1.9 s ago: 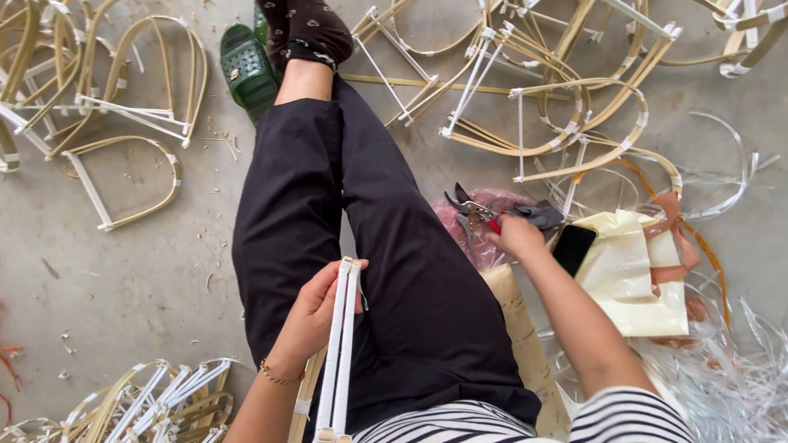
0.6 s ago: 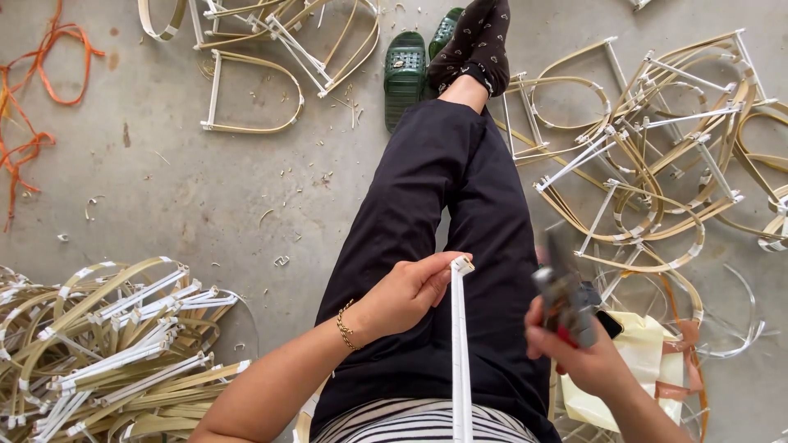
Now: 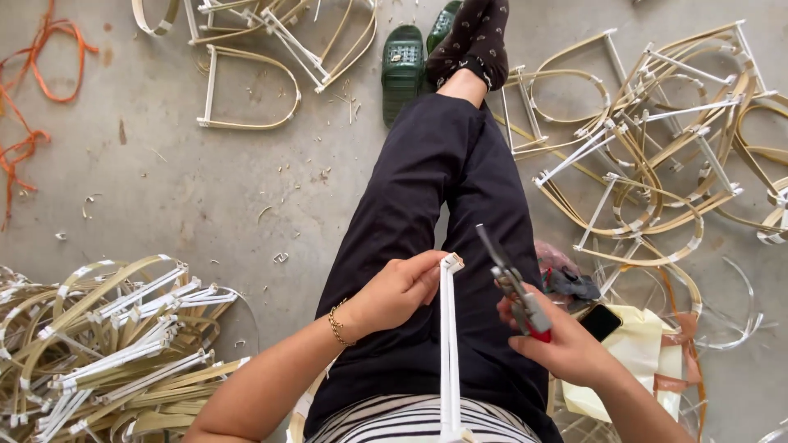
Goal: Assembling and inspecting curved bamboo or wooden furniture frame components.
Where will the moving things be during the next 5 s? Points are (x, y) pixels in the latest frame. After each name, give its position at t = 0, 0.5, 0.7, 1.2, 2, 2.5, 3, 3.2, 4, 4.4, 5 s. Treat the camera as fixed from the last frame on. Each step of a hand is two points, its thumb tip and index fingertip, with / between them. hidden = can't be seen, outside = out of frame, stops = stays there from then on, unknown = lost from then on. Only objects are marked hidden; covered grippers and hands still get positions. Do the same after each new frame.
red-handled pruning shears: (517, 295) (500, 314) (491, 307) (450, 317) (466, 344) stops
D-shaped bamboo frame: (448, 357) (456, 361) (456, 363) (253, 182) (270, 102) stops
D-shaped bamboo frame: (640, 223) (640, 223) (640, 223) (640, 223) (651, 249) (548, 338) (487, 310) (491, 305) (517, 279) (505, 293) (602, 287)
left hand: (443, 276)/(458, 266) (451, 280)/(462, 280) (449, 277)/(456, 281) (290, 162)/(310, 166) (417, 236)/(404, 196) (507, 206)/(517, 162) (422, 220)/(430, 194) (426, 254)/(435, 209) (417, 233)/(412, 185) (399, 220)/(389, 171) (443, 255)/(454, 216)
right hand: (512, 350)/(502, 296) (499, 355)/(486, 285) (486, 336)/(480, 289) (474, 351)/(468, 297) (609, 268)/(624, 261) (725, 311)/(636, 263) (561, 339)/(558, 327) (565, 309)/(562, 278) (611, 302)/(627, 245) (598, 349)/(621, 275) (730, 347)/(726, 295)

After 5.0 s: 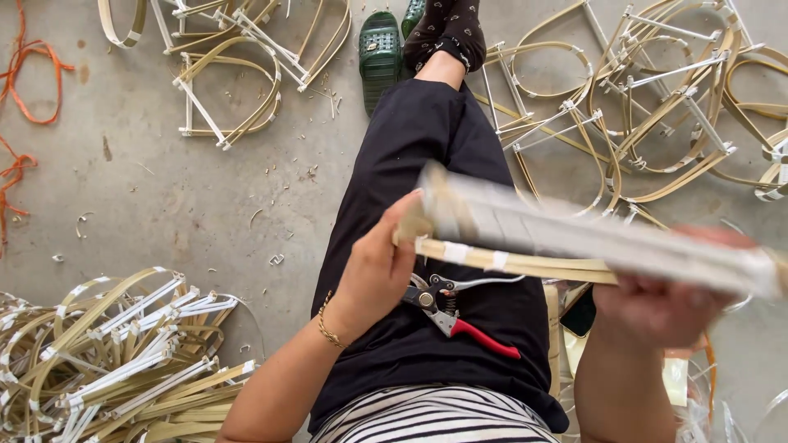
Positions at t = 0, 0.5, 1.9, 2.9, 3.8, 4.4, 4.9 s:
D-shaped bamboo frame: (566, 160) (566, 160) (464, 229) (478, 260) (271, 26) hidden hidden
D-shaped bamboo frame: hidden hidden (570, 181) (570, 181) (570, 181) (553, 184) (567, 157)
left hand: (411, 233)/(416, 192) (377, 200)/(346, 162) (409, 224)/(412, 196) (407, 257)/(381, 204) (254, 78)/(203, 65) (393, 194)/(378, 162) (445, 182)/(444, 149)
right hand: (700, 288)/(691, 237) (541, 217)/(546, 208) (523, 368)/(527, 297) (546, 282)/(547, 237) (543, 233)/(550, 209) (520, 217)/(526, 208) (621, 257)/(638, 219)

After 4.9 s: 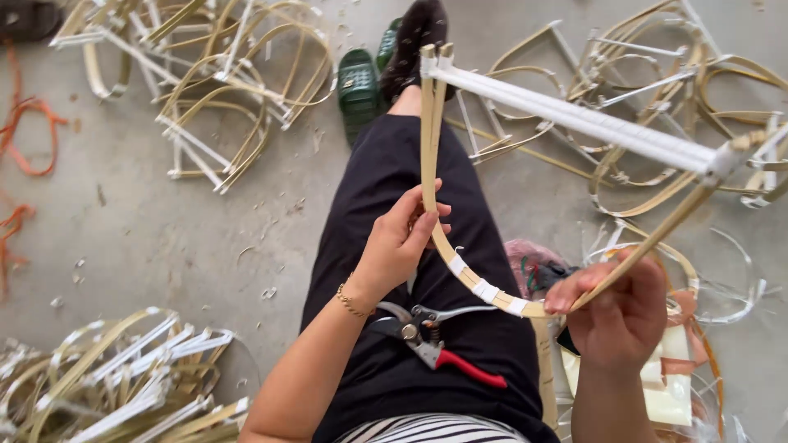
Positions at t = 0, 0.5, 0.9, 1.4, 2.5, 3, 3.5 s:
D-shaped bamboo frame: (554, 191) (455, 246) (485, 216) (533, 149) (460, 196) (459, 207) (432, 210)
dark grey rag: (549, 278) hidden hidden hidden hidden (438, 206) (473, 193)
left hand: (434, 219)/(433, 184) (407, 227)/(416, 203) (408, 235)/(416, 209) (401, 228)/(399, 200) (418, 254)/(431, 226) (402, 263)/(417, 236) (403, 280)/(417, 256)
right hand: (613, 293)/(628, 255) (539, 359)/(545, 321) (528, 312)/(554, 262) (542, 265)/(556, 216) (459, 240)/(456, 202) (439, 190)/(448, 159) (462, 131)/(513, 75)

